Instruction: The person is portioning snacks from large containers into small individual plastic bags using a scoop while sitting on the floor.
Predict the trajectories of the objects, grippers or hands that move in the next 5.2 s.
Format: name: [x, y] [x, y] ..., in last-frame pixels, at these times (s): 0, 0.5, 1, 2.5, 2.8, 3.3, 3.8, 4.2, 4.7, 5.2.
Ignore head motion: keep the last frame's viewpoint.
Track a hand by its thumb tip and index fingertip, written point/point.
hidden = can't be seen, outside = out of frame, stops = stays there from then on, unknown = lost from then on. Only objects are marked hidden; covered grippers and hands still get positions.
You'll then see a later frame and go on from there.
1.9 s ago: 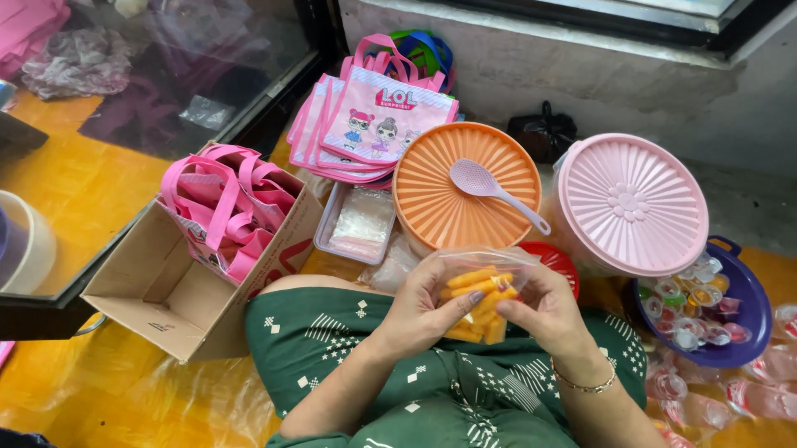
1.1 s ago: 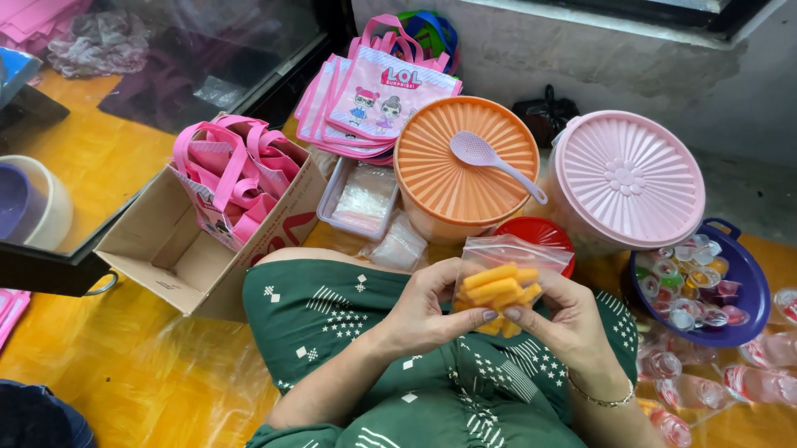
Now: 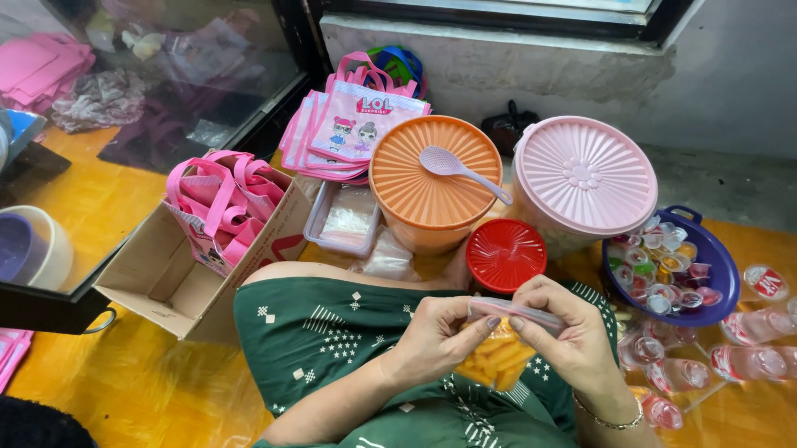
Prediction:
clear zip bag of orange snack sticks: [498, 348] [510, 345] [505, 349] [494, 353] [488, 354] [486, 355] [496, 353] [504, 333] stops
left hand: [499, 320]/[510, 318] [497, 329]/[506, 322] [499, 334]/[493, 340] [504, 358]/[494, 339] [487, 340]/[480, 340] [492, 363]/[488, 345] [502, 341]/[493, 343] [488, 326]/[470, 332] [496, 338]/[477, 340] [489, 337]/[483, 344]
right hand: [513, 320]/[513, 317] [540, 329]/[534, 328] [525, 337]/[525, 336] [522, 346]/[519, 344] [527, 341]/[523, 340] [511, 347]/[510, 347] [509, 340]/[509, 342] [539, 341]/[526, 300] [514, 338]/[520, 338] [528, 347]/[523, 328]

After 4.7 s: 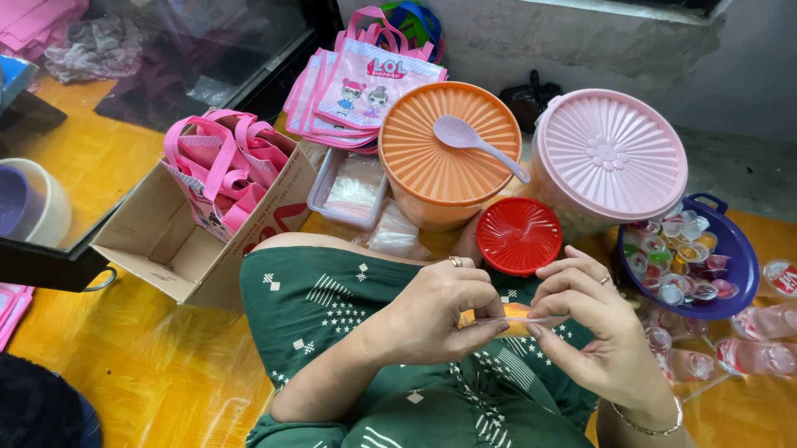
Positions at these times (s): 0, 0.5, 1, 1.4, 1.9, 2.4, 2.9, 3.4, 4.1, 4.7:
clear zip bag of orange snack sticks: [514, 320] [517, 324] [516, 340] [514, 350] [519, 340] [507, 338] [505, 334] [485, 321] [476, 307] [477, 296]
left hand: [510, 323]/[488, 324] [503, 322]/[496, 329] [512, 342]/[503, 337] [508, 333]/[496, 337] [510, 340]/[497, 338] [494, 324]/[487, 329] [508, 353]/[518, 279] [477, 313]/[466, 315] [480, 311]/[456, 319] [459, 341]/[488, 269]
right hand: [528, 324]/[534, 324] [543, 334]/[538, 314] [533, 332]/[540, 341] [541, 337]/[547, 351] [508, 346]/[514, 342] [521, 338]/[524, 337] [531, 350]/[538, 350] [508, 323]/[513, 325] [488, 317]/[484, 317] [540, 289]/[536, 280]

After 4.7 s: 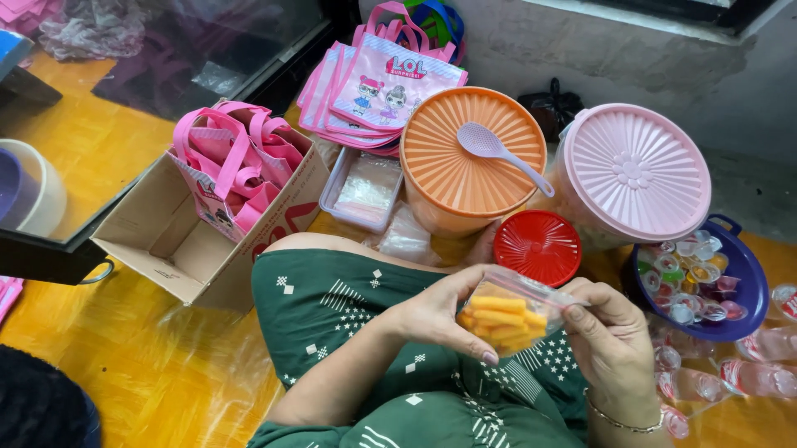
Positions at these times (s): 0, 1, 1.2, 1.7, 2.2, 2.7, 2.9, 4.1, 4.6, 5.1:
clear zip bag of orange snack sticks: [508, 315] [498, 329] [498, 321] [493, 320] [513, 364] [515, 355] [526, 333] [504, 290] [508, 292] [516, 286]
left hand: [493, 363]/[521, 287] [491, 353]/[492, 337] [484, 346]/[498, 328] [505, 339]/[492, 328] [499, 357]/[487, 357] [493, 329]/[479, 332] [500, 345]/[510, 264] [505, 265]/[488, 276] [510, 262]/[496, 272] [504, 269]/[497, 275]
right hand: [572, 311]/[569, 301] [510, 282]/[518, 291] [519, 307]/[512, 270] [504, 337]/[511, 343] [538, 365]/[561, 375] [571, 343]/[588, 359] [565, 329]/[588, 346] [520, 255]/[517, 260] [522, 256]/[516, 262] [530, 246]/[531, 260]

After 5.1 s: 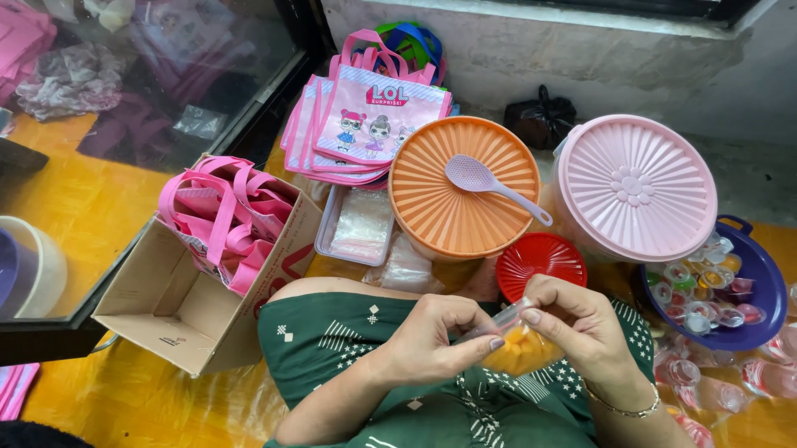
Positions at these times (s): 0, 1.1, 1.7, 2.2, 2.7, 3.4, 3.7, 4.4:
clear zip bag of orange snack sticks: [518, 345] [494, 327] [483, 331] [488, 339] [411, 194] [419, 170] stops
lilac plastic scoop: [489, 182] [489, 182] [489, 182] [489, 182] [483, 182] [621, 233] [627, 277] [588, 297]
left hand: [503, 341]/[496, 344] [470, 320]/[452, 327] [474, 335]/[462, 338] [459, 334]/[448, 336] [390, 186]/[390, 189] [402, 182]/[372, 165] [336, 206]/[337, 204] [357, 239]/[359, 236]
right hand: [526, 315]/[529, 326] [531, 317]/[526, 327] [496, 336]/[495, 338] [526, 327]/[548, 341] [512, 208]/[516, 188] [613, 277]/[619, 275] [595, 302]/[604, 309] [574, 315]/[591, 335]

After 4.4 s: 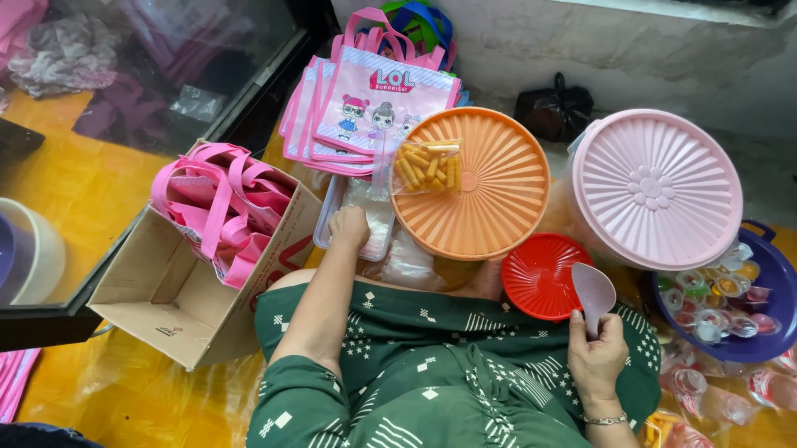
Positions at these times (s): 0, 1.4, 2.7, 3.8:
lilac plastic scoop: [593, 296] [644, 289] [574, 296] [553, 316]
empty clear zip bag: hidden [504, 272] [535, 323] [534, 326]
left hand: [357, 226]/[359, 223] [462, 315]/[478, 258] [518, 301]/[521, 308] [545, 337]/[523, 309]
right hand: [577, 313]/[593, 334] [550, 320]/[556, 315] [541, 312]/[546, 334] [540, 339]/[534, 335]

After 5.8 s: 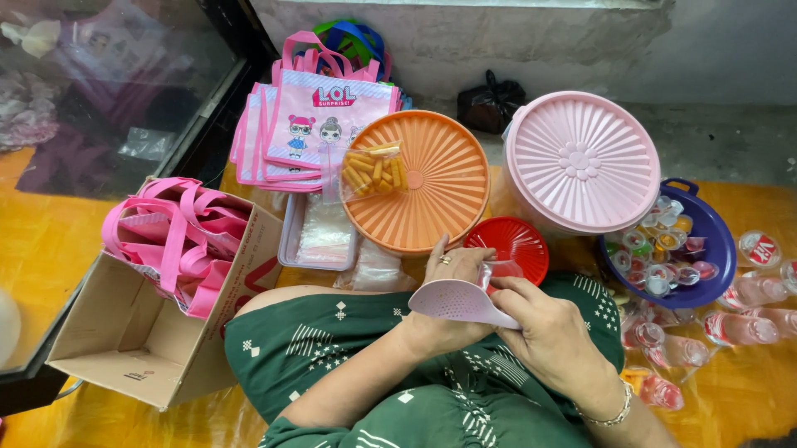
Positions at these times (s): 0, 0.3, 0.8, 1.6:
lilac plastic scoop: [463, 304] [548, 257] [533, 189] [703, 294]
empty clear zip bag: [496, 274] [468, 274] [442, 271] [362, 265]
round pink container lid: [582, 161] [582, 161] [580, 155] [691, 199]
left hand: [511, 311]/[493, 255] [484, 295]/[465, 248] [467, 293]/[443, 248] [389, 269]/[360, 237]
right hand: [498, 321]/[489, 300] [535, 280]/[550, 273] [549, 217]/[555, 206] [708, 278]/[711, 274]

